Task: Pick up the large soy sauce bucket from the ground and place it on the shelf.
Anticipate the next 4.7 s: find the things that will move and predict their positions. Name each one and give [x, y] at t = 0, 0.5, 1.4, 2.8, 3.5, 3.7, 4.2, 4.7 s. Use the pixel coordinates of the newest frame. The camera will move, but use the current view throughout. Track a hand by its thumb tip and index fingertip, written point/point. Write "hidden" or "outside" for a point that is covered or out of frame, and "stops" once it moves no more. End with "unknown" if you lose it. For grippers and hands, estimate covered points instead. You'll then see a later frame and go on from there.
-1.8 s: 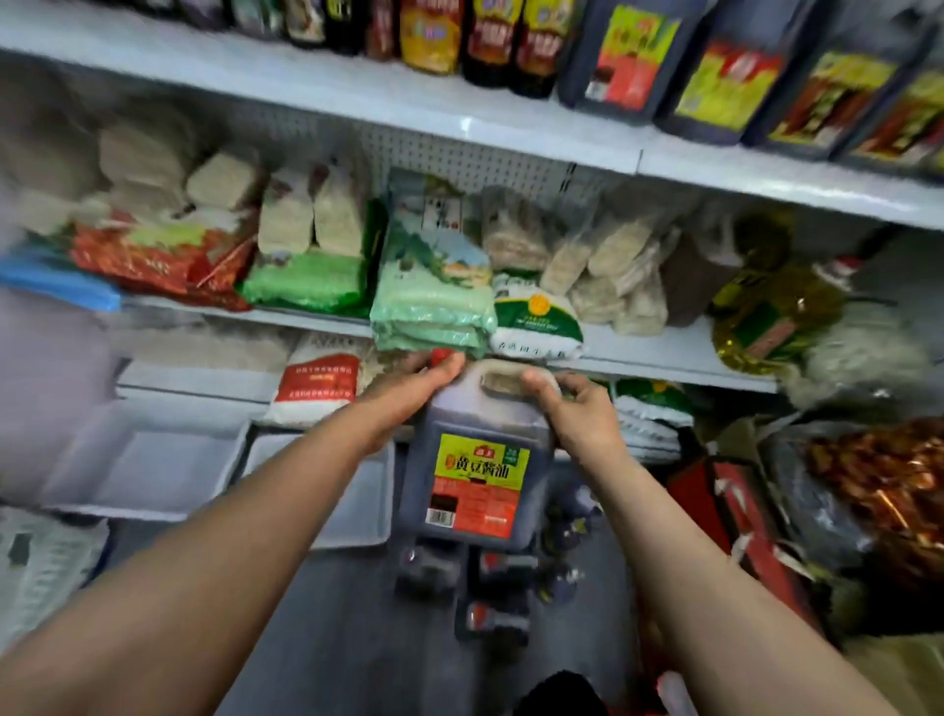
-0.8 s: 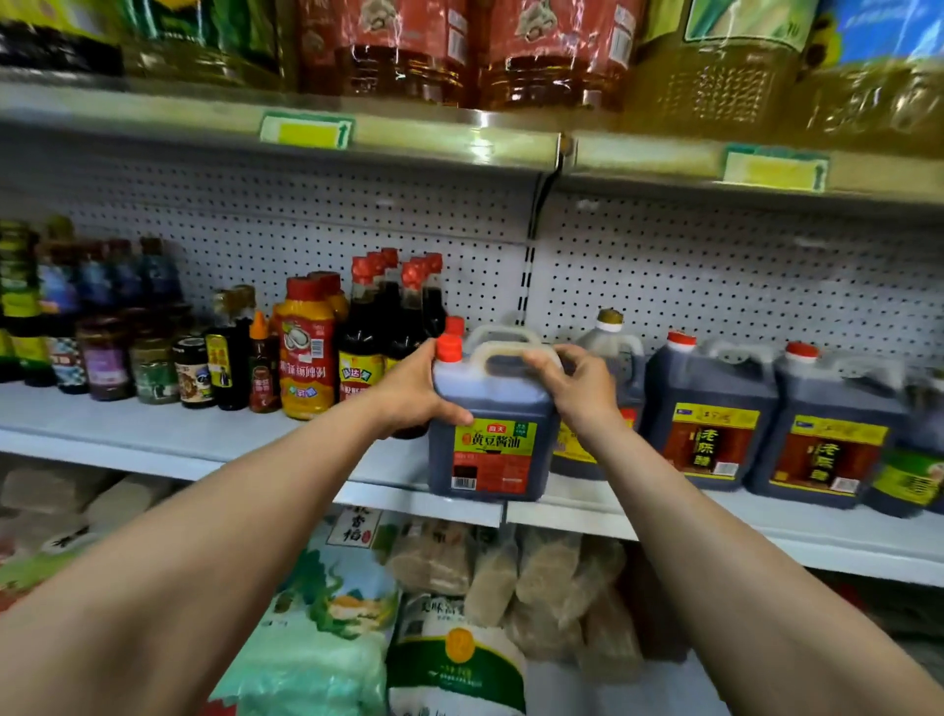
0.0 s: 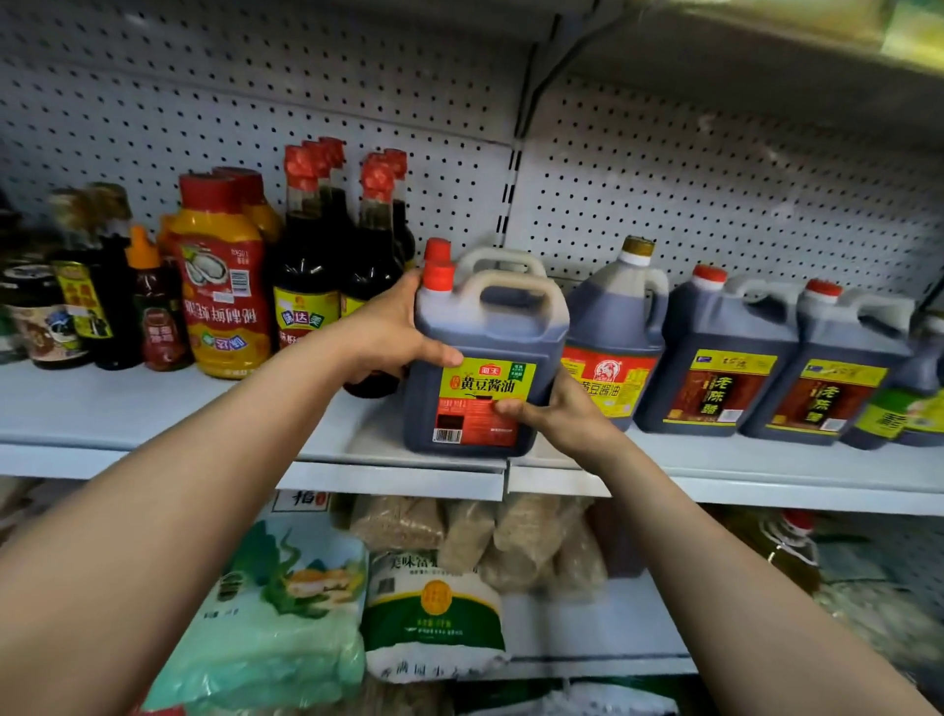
red-capped rectangular soy sauce jug: [484, 369] [476, 353] [479, 340] [479, 300] stops
left hand: [460, 360]/[446, 284] [458, 342]/[442, 275] [437, 356]/[399, 304] outside outside outside outside outside
right hand: [498, 409]/[516, 370] [487, 382]/[520, 357] [497, 400]/[531, 376] outside outside outside outside outside

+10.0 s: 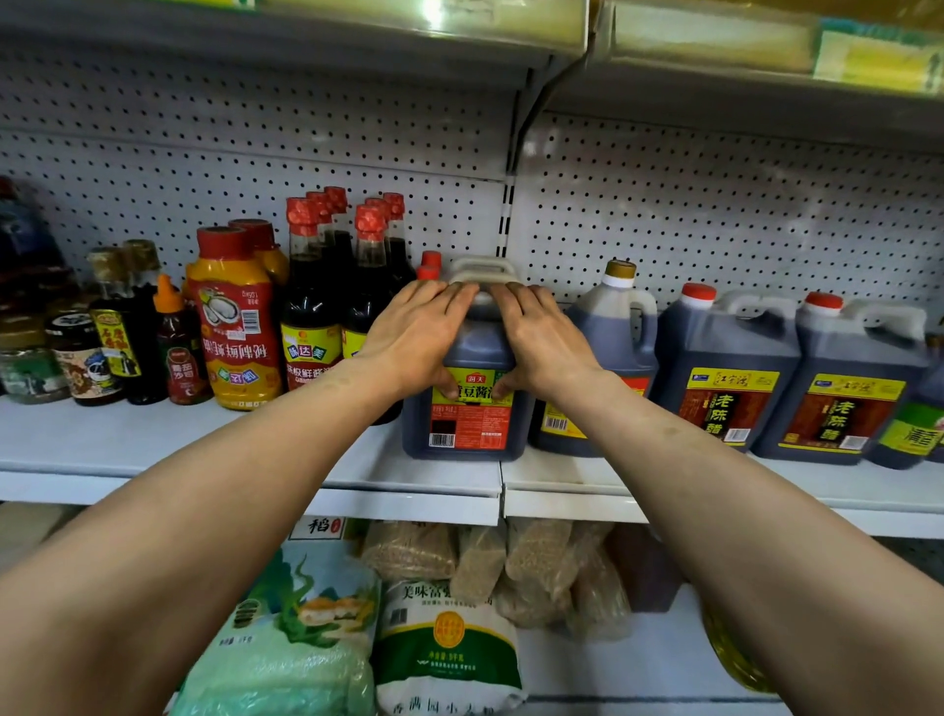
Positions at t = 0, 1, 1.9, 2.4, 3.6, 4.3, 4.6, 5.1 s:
red-capped rectangular soy sauce jug: [469, 381] [462, 356] stops
left hand: [459, 397]/[467, 277] [451, 373]/[461, 265] [425, 457]/[422, 365] outside outside outside outside outside
right hand: [496, 401]/[497, 285] [487, 377]/[491, 272] [494, 478]/[511, 369] outside/[450, 697] outside outside outside outside

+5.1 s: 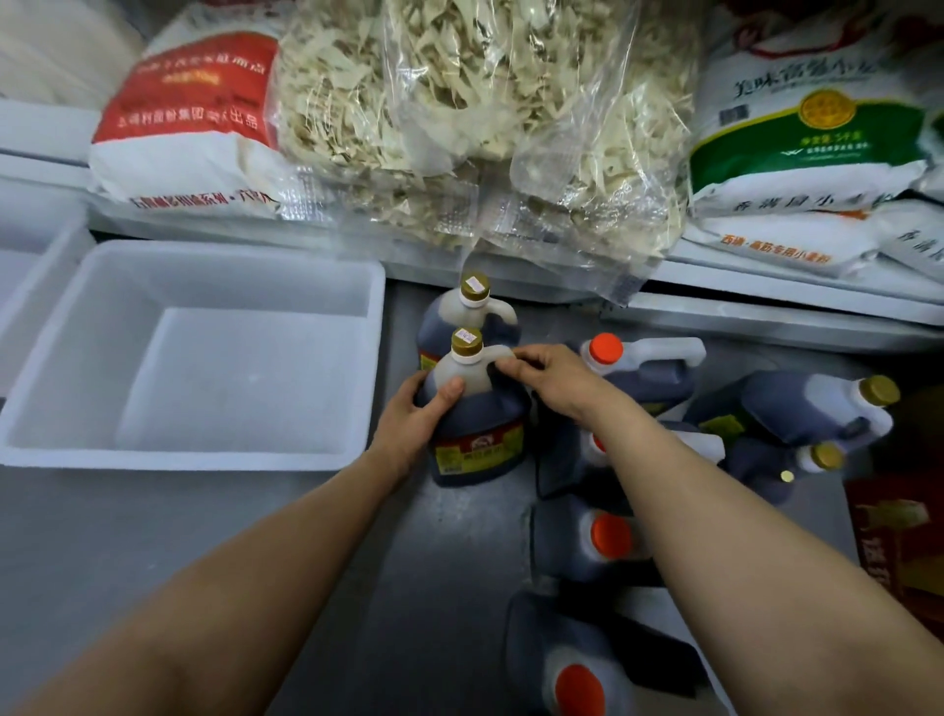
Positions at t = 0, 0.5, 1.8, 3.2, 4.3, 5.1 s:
gold-capped soy sauce jug: [475, 413] [494, 393] hidden hidden hidden hidden
left hand: [463, 380]/[441, 373] [476, 298]/[463, 337] unknown
right hand: [497, 363]/[494, 366] [538, 287]/[533, 318] unknown

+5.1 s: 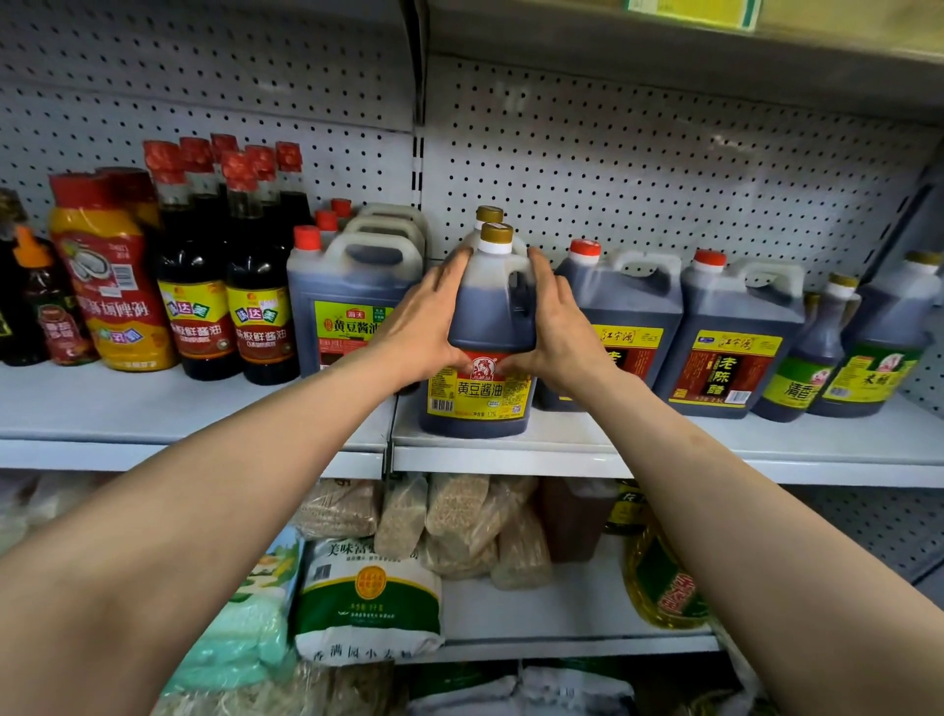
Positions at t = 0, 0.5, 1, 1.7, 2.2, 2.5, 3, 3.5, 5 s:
gold-capped soy sauce jug: [482, 340] [482, 327] [483, 231] stops
gold-capped soy sauce jug: hidden hidden hidden outside outside outside outside outside [172, 653]
left hand: [474, 374]/[466, 243] [469, 353]/[445, 250] [355, 465]/[331, 400] [95, 675]/[118, 581] outside outside outside outside [194, 602]/[239, 499]
right hand: [496, 371]/[534, 248] [489, 359]/[535, 245] [434, 455]/[462, 374] [155, 696]/[213, 589] outside/[258, 714] outside outside outside [269, 519]/[303, 578]

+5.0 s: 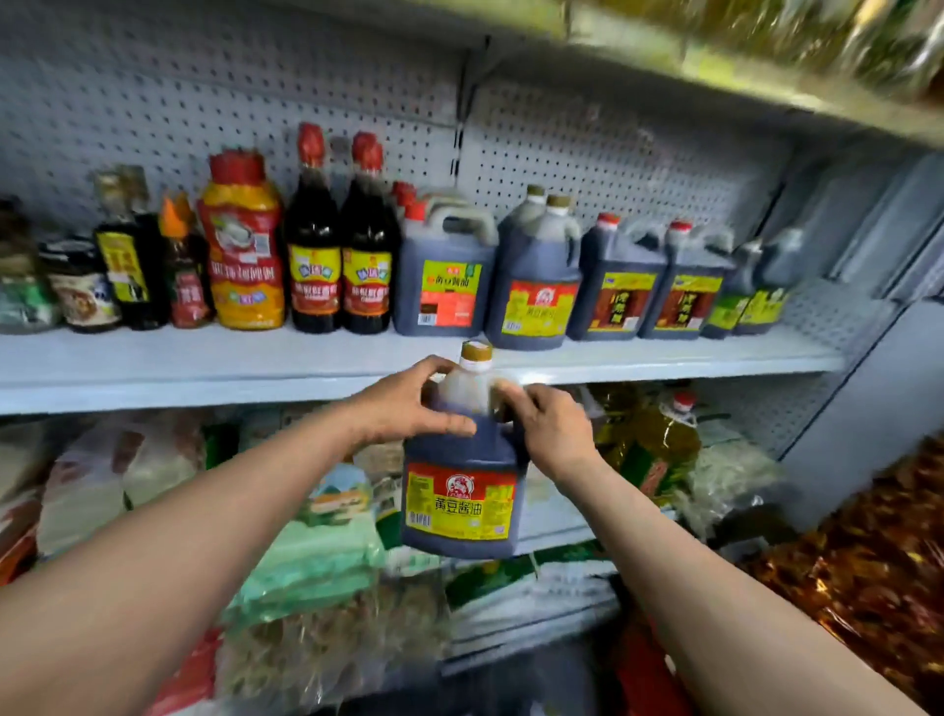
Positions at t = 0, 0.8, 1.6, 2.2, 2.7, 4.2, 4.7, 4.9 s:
gold-capped soy sauce jug: [465, 461] [577, 297] [561, 285] [559, 281] [544, 272] [543, 264] stops
left hand: [472, 430]/[460, 379] [580, 300]/[555, 231] [561, 292]/[544, 217] [565, 297]/[552, 224] [550, 285]/[532, 218] [539, 274]/[519, 207] [515, 384]/[508, 334] [488, 464]/[488, 411]
right hand: [501, 380]/[514, 421] [596, 274]/[596, 253] [575, 301]/[591, 208] [572, 298]/[575, 214] [558, 288]/[560, 212] [552, 271]/[566, 199] [572, 385]/[566, 328] [552, 468]/[550, 408]

